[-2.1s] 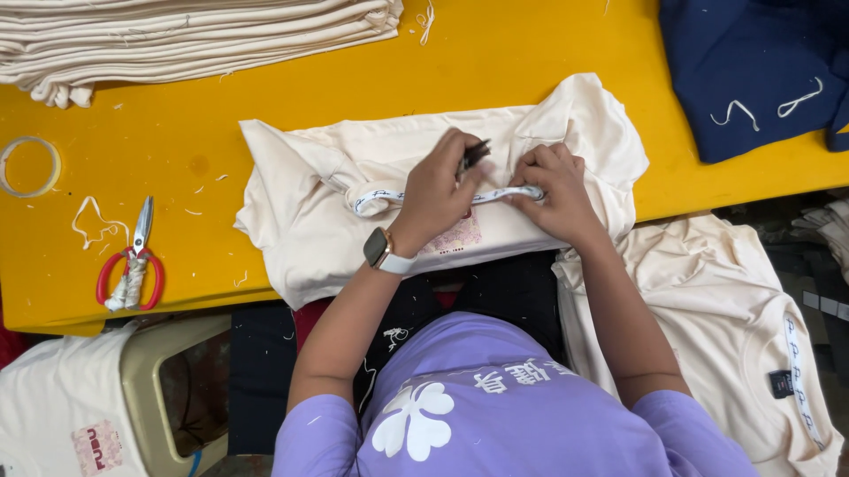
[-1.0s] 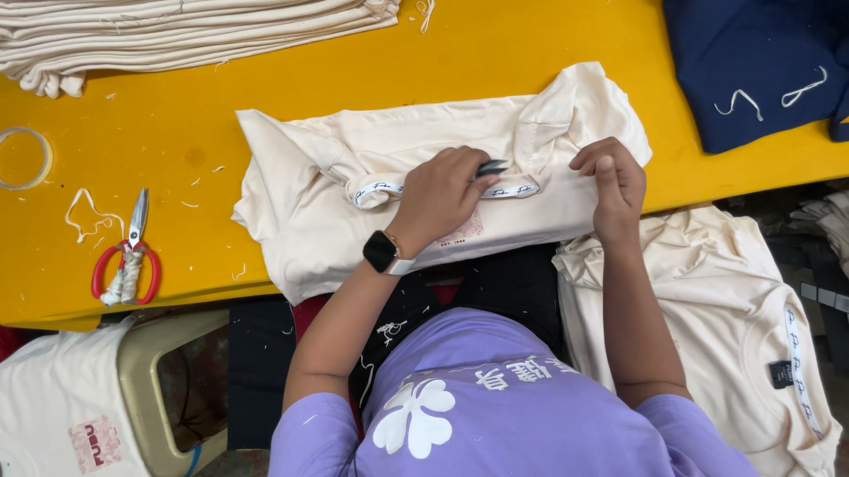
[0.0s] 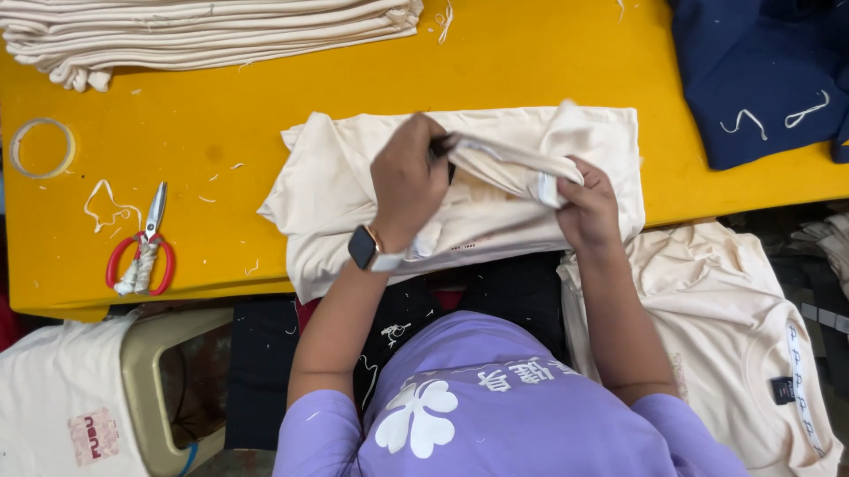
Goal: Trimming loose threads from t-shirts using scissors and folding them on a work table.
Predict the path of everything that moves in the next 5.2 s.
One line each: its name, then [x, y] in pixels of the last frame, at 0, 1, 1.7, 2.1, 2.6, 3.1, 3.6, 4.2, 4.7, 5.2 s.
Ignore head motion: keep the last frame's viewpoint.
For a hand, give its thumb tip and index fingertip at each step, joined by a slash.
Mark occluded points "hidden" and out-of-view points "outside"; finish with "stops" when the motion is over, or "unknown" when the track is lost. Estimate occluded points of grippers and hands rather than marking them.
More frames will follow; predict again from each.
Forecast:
cream FUBU t-shirt: [471, 205] [456, 191] [452, 187] [450, 191] [460, 198] [481, 205] [482, 165] [454, 145] [438, 156] [422, 164]
black thread snips: [442, 147] [398, 221] [285, 206] [288, 203] [329, 220] [302, 207] [305, 16] [230, 128] stops
left hand: [447, 141]/[441, 139] [406, 222]/[397, 219] [302, 185]/[293, 194] [306, 182]/[297, 190] [356, 220]/[328, 202] [288, 196]/[288, 179] [344, 27]/[301, 4] [580, 137]/[578, 94] [488, 99]/[499, 110] [471, 193]/[476, 147]
right hand: [559, 181]/[557, 168] [561, 160]/[589, 147] [406, 192]/[378, 189] [451, 243]/[448, 240] [476, 183]/[440, 183] [617, 238]/[609, 203] [686, 55]/[685, 60] [650, 123]/[662, 108] [601, 173]/[566, 131] [568, 183]/[542, 144]

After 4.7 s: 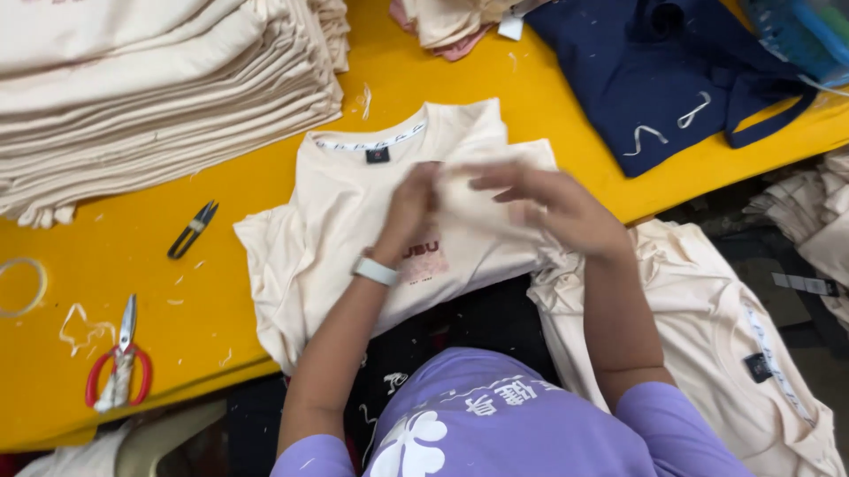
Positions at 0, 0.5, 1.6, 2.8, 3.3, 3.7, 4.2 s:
cream FUBU t-shirt: [385, 219] [375, 227] [389, 228] [394, 245] stops
red-handled scissors: [122, 356] [122, 356] [122, 356] [122, 356] [122, 356] [126, 356] [90, 338]
left hand: [423, 157]/[437, 163] [425, 243]/[419, 202] [418, 235]/[423, 216] [414, 279]/[437, 246] [358, 308]/[379, 275] [137, 387]/[98, 375] [119, 362]/[94, 361]
right hand: [516, 210]/[483, 178] [512, 215]/[479, 186] [565, 232]/[559, 235] [603, 225]/[578, 265] [582, 217]/[567, 158] [454, 233]/[482, 157] [468, 224]/[474, 209]

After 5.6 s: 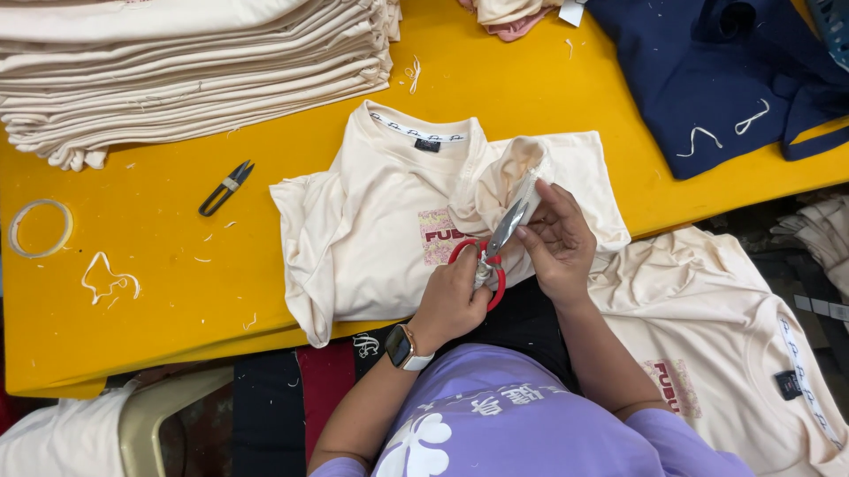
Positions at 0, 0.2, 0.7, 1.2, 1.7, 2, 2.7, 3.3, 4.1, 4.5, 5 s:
left hand: [483, 289]/[482, 265] [485, 288]/[483, 265] [489, 289]/[486, 265] [490, 285]/[492, 263] [486, 294]/[484, 270] [489, 294]/[488, 267] [487, 298]/[492, 266] [483, 297]/[486, 272] [494, 296]/[495, 270] [492, 301]/[495, 279] [492, 299]/[494, 279]
right hand: [520, 227]/[545, 184] [520, 228]/[547, 182] [516, 232]/[543, 185] [518, 234]/[546, 187] [529, 222]/[557, 174] [529, 229]/[562, 183] [530, 231]/[563, 186] [530, 227]/[564, 183] [529, 234]/[562, 187] [540, 230]/[564, 195] [540, 232]/[562, 201]

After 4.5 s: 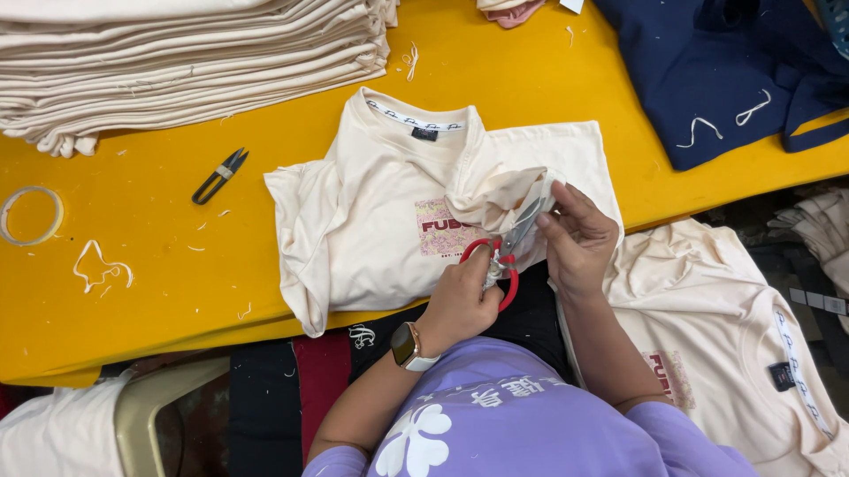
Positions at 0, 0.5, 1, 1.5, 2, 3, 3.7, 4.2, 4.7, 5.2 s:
red-handled scissors: [501, 256] [502, 254] [502, 252] [503, 250] [506, 250] [510, 250] [508, 254] [493, 267] [489, 272] [502, 262]
left hand: [491, 291]/[494, 270] [491, 289]/[493, 269] [492, 289]/[494, 267] [492, 287]/[495, 265] [496, 287]/[499, 265] [502, 287]/[502, 265] [503, 290]/[505, 270] [483, 298]/[483, 283] [483, 303]/[480, 286] [498, 298]/[495, 275]
right hand: [540, 220]/[564, 184] [540, 222]/[562, 191] [542, 222]/[564, 187] [543, 220]/[565, 185] [535, 225]/[564, 180] [537, 231]/[566, 185] [546, 225]/[564, 191] [537, 224]/[537, 198] [533, 232]/[555, 176] [531, 233]/[561, 181]

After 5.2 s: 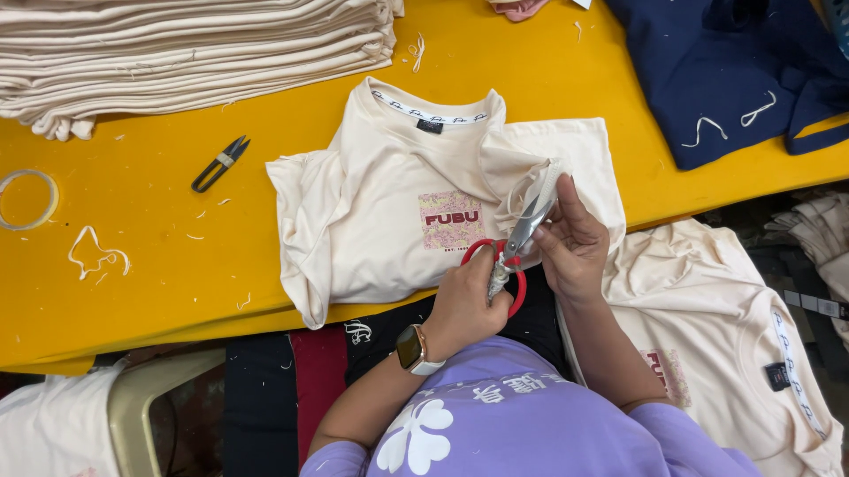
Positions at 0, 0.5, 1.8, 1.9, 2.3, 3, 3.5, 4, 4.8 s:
left hand: [500, 295]/[497, 272] [488, 294]/[490, 280] [497, 290]/[496, 271] [495, 293]/[497, 276] [496, 291]/[494, 273] [501, 286]/[503, 271] [505, 283]/[506, 266] [501, 296]/[498, 279] [512, 286]/[516, 256]
right hand: [534, 230]/[567, 179] [533, 222]/[541, 185] [533, 228]/[562, 181] [541, 224]/[564, 184] [536, 228]/[562, 181] [529, 237]/[557, 180] [527, 243]/[555, 188] [540, 226]/[564, 177] [536, 232]/[565, 177]

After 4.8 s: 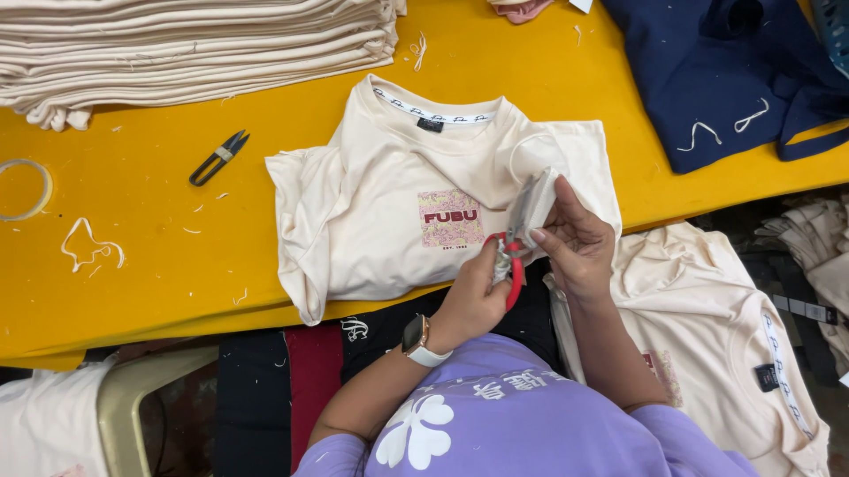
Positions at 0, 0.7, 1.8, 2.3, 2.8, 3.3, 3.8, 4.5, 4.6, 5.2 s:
cream FUBU t-shirt: [431, 204] [455, 193] [450, 168] [476, 185] [476, 170] [455, 180] [453, 176] [473, 179] [474, 178] [475, 171]
red-handled scissors: [508, 249] [176, 189] stops
left hand: [511, 285]/[515, 256] [251, 164]/[259, 186] [276, 127]/[237, 94] [447, 166]/[438, 133] [486, 257]/[467, 179] [232, 112]/[221, 107] [339, 116]/[330, 128] [424, 117]/[431, 129] [447, 156]/[450, 135] [474, 284]/[437, 240]
right hand: [535, 233]/[565, 179] [527, 119]/[523, 91] [326, 175]/[326, 89] [498, 63]/[503, 39] [469, 228]/[457, 222] [315, 185]/[327, 109] [396, 88]/[398, 57] [464, 256]/[463, 263] [464, 225]/[462, 233] [501, 210]/[512, 220]

